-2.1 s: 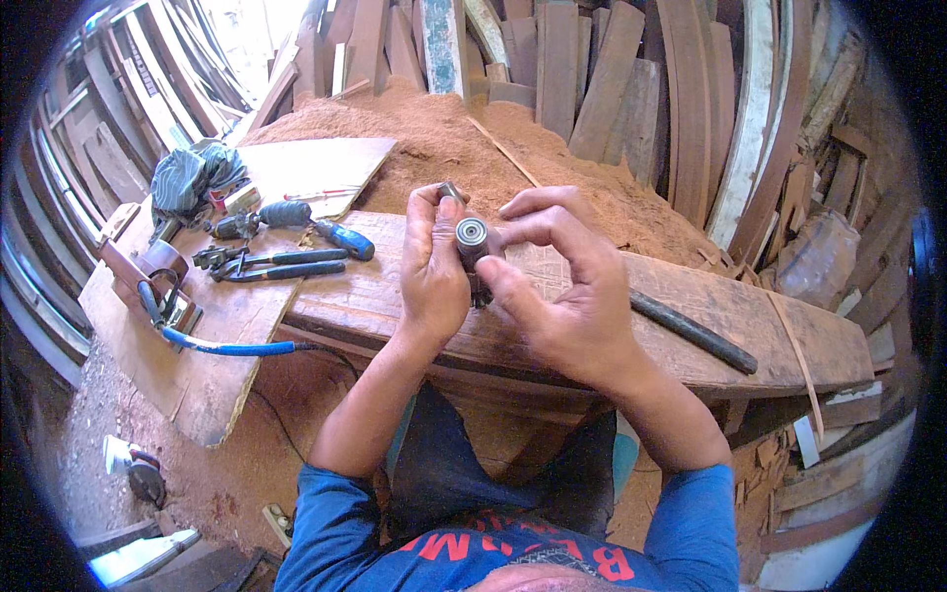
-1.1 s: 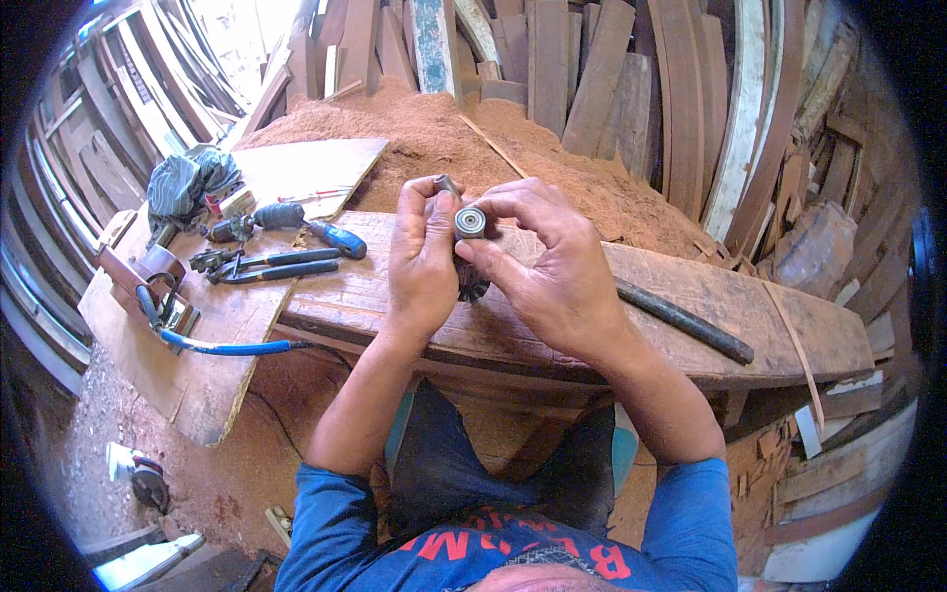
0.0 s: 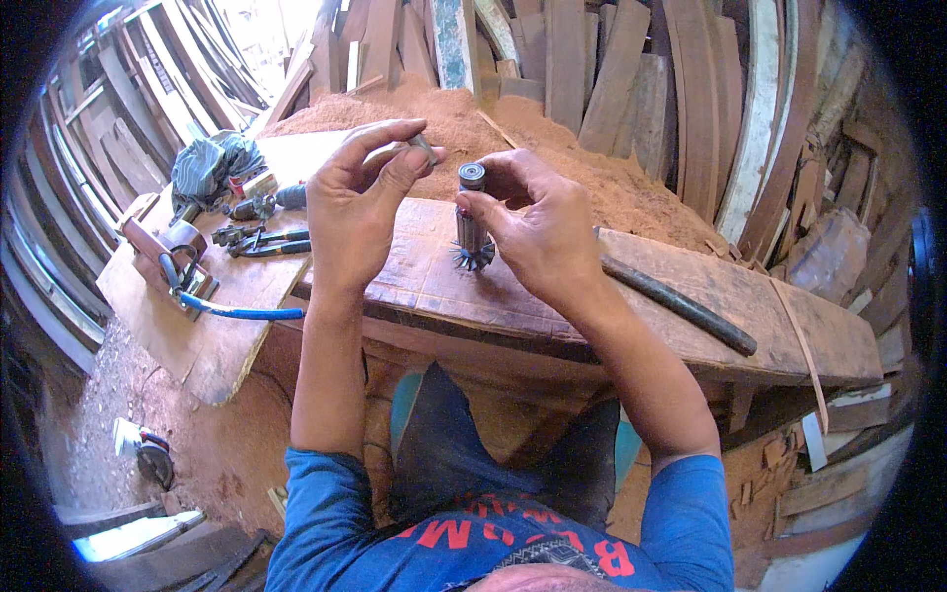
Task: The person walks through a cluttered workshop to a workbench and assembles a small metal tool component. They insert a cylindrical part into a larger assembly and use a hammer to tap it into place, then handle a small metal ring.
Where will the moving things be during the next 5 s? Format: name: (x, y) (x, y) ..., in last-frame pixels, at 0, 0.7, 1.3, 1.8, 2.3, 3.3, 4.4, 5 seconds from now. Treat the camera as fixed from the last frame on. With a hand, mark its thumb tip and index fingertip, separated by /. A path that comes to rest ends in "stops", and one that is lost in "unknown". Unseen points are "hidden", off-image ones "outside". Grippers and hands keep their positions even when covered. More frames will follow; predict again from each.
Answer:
motor armature with bearing and fan: (472, 225) (469, 227) (468, 227) (466, 223) (466, 224) (469, 223) (451, 208) (406, 80)
small metal socket tube: (423, 148) (461, 160) (462, 159) (458, 154) (461, 154) (463, 157) hidden hidden
black-handled hammer: (666, 297) (666, 297) (666, 297) (647, 283) (554, 87) (525, 81) (615, 206) (662, 210)
left hand: (423, 154)/(419, 131) (451, 163)/(440, 122) (452, 169)/(431, 124) (446, 166)/(420, 131) (449, 168)/(418, 140) (454, 170)/(420, 140) (442, 176)/(426, 152) (409, 36)/(353, 65)
right hand: (465, 198)/(478, 176) (461, 203)/(474, 178) (459, 204)/(473, 180) (628, 285)/(642, 269) (561, 117)/(520, 58) (495, 109)/(502, 83) (599, 219)/(615, 214) (648, 248)/(660, 256)

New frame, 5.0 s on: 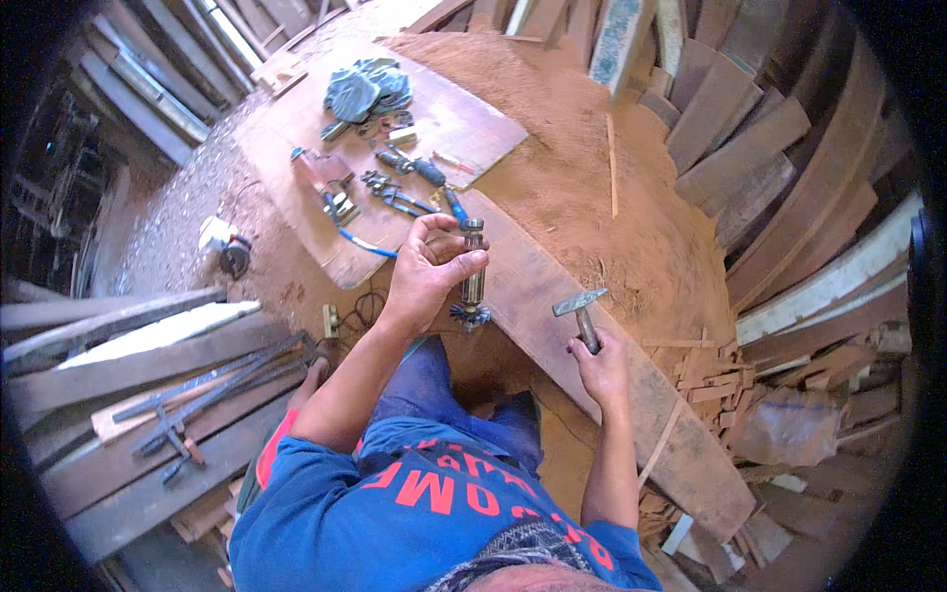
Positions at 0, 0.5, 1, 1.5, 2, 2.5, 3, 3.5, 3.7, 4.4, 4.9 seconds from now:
motor armature with bearing and fan: (472, 277) (384, 327) (324, 317) (389, 362) (448, 349) (435, 297) (414, 233) (392, 224) stops
black-handled hammer: (589, 334) (517, 284) (484, 214) (488, 147) (474, 157) (468, 138) stops
left hand: (481, 257)/(464, 226) (382, 303)/(368, 285) (318, 298)/(306, 291) (376, 352)/(360, 351) (424, 340)/(406, 346) (415, 289)/(393, 301) (405, 226)/(377, 242) (433, 352)/(418, 356) (454, 375)/(441, 379) (475, 413)/(464, 417) (494, 449)/(489, 454)
right hand: (572, 342)/(578, 348) (503, 291)/(512, 300) (459, 194)/(472, 207) (455, 139)/(467, 143) (449, 143)/(460, 147) (443, 144)/(447, 140) (427, 241)/(430, 234) (398, 236)/(404, 220) (395, 233)/(403, 218) (424, 122)/(419, 120) (420, 115)/(421, 116)

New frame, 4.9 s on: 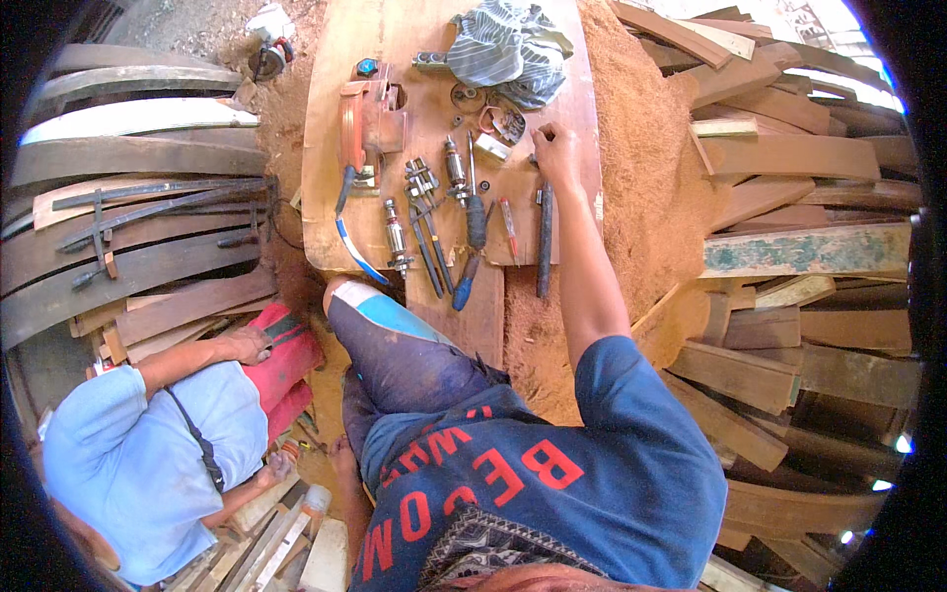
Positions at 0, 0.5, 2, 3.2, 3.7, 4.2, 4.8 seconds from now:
left hand: (345, 435)/(340, 432) (348, 385)/(343, 373) (359, 404)/(358, 402) (344, 414)/(345, 414) (340, 415)/(342, 417) (340, 419)/(339, 419) (341, 426)/(339, 426)
right hand: (538, 133)/(538, 132) (481, 208)/(474, 199) (408, 425)/(371, 395) (536, 194)/(535, 183) (513, 131)/(521, 114) (532, 121)/(533, 116) (532, 140)/(531, 133)

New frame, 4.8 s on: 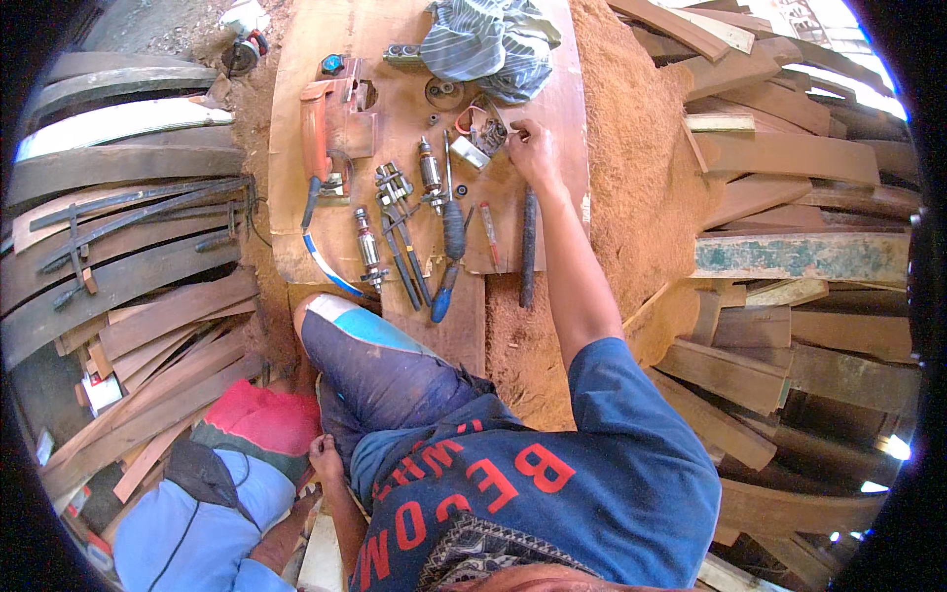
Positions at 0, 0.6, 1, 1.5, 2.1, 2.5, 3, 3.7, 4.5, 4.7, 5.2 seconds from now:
small dark metal ring: hidden hidden hidden hidden (390, 477) (373, 486) stops
left hand: (327, 435)/(326, 435) (329, 436)/(328, 436) (330, 434)/(328, 436) (337, 417)/(330, 411) (388, 486)/(376, 473) (370, 493)/(359, 488) (362, 479)/(361, 475) (361, 481)/(356, 472) (368, 487)/(333, 468) (373, 492)/(332, 472) (372, 489)/(317, 469)
right hand: (511, 136)/(510, 128) (504, 136)/(498, 123) (497, 129)/(496, 117) (475, 191)/(469, 181) (405, 473)/(390, 450) (383, 485)/(370, 468) (379, 485)/(372, 473) (382, 479)/(376, 471) (384, 481)/(380, 481) (383, 482)/(381, 480) (379, 479)/(374, 474)

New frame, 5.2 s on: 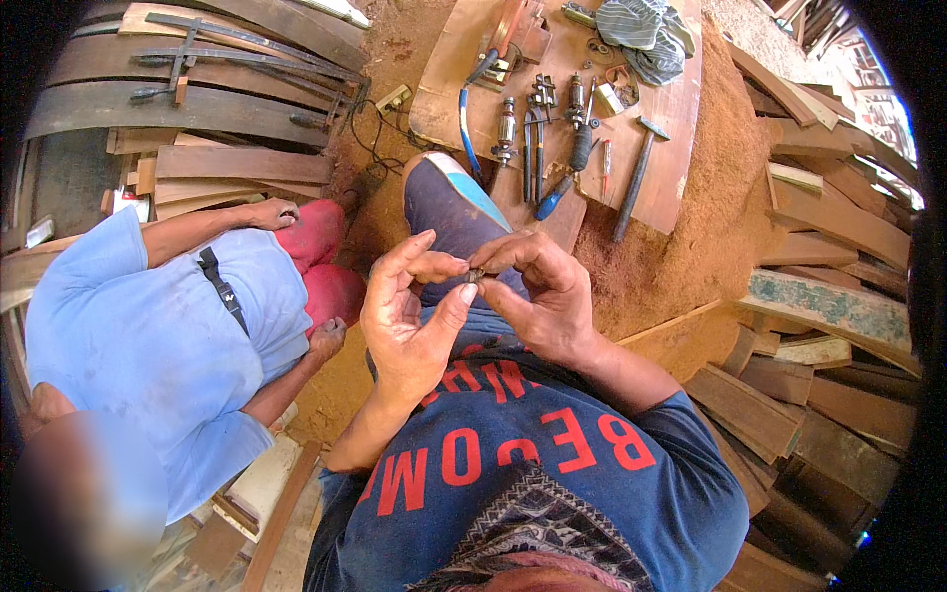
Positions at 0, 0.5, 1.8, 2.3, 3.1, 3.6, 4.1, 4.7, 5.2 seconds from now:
small dark metal ring: (475, 275) (477, 247) hidden hidden hidden hidden hidden hidden hidden
left hand: (471, 290)/(427, 233) (451, 273)/(429, 229) (395, 312)/(388, 299) stops
right hand: (481, 286)/(485, 269) (490, 259)/(495, 245) (609, 90)/(612, 79) (611, 79)/(614, 69) (611, 122)/(625, 114) (603, 112)/(619, 109) (607, 134)/(609, 124) (608, 135)/(607, 125) (603, 118)/(602, 104)

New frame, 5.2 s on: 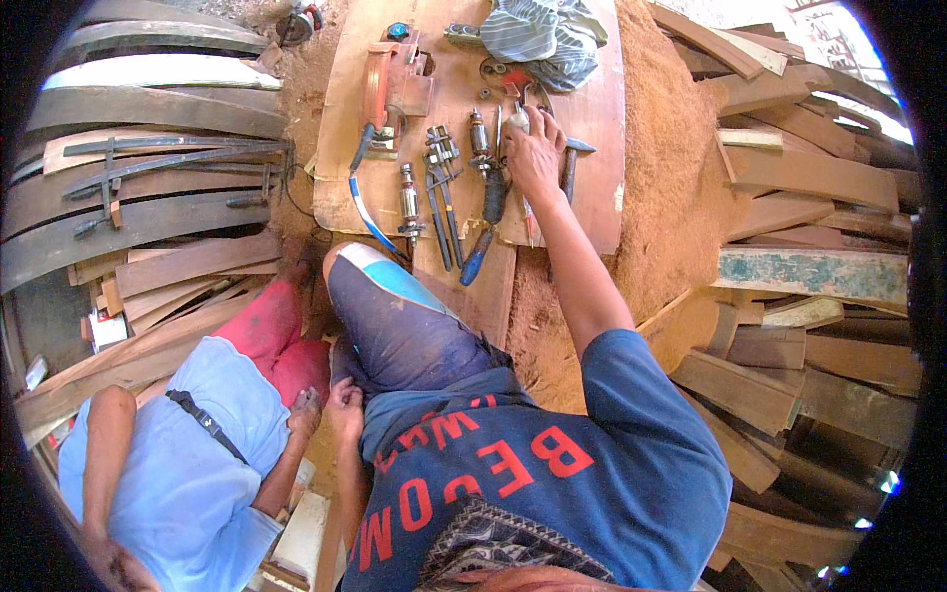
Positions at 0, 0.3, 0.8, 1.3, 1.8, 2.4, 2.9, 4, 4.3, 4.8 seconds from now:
left hand: (356, 390)/(349, 378) (356, 381)/(348, 368) (392, 345)/(382, 324) (383, 353)/(373, 333) (394, 356)/(387, 341) (398, 364)/(385, 347) (392, 357)/(376, 335) (357, 364)/(350, 351) (347, 379)/(339, 370) (355, 386)/(347, 375)
right hand: (515, 147)/(511, 131) (513, 159)/(514, 146) (415, 353)/(404, 335) (408, 359)/(397, 338) (410, 357)/(404, 346) (416, 360)/(410, 352) (411, 363)/(405, 344) (512, 174)/(511, 168) (542, 135)/(544, 130) (550, 110)/(550, 107)

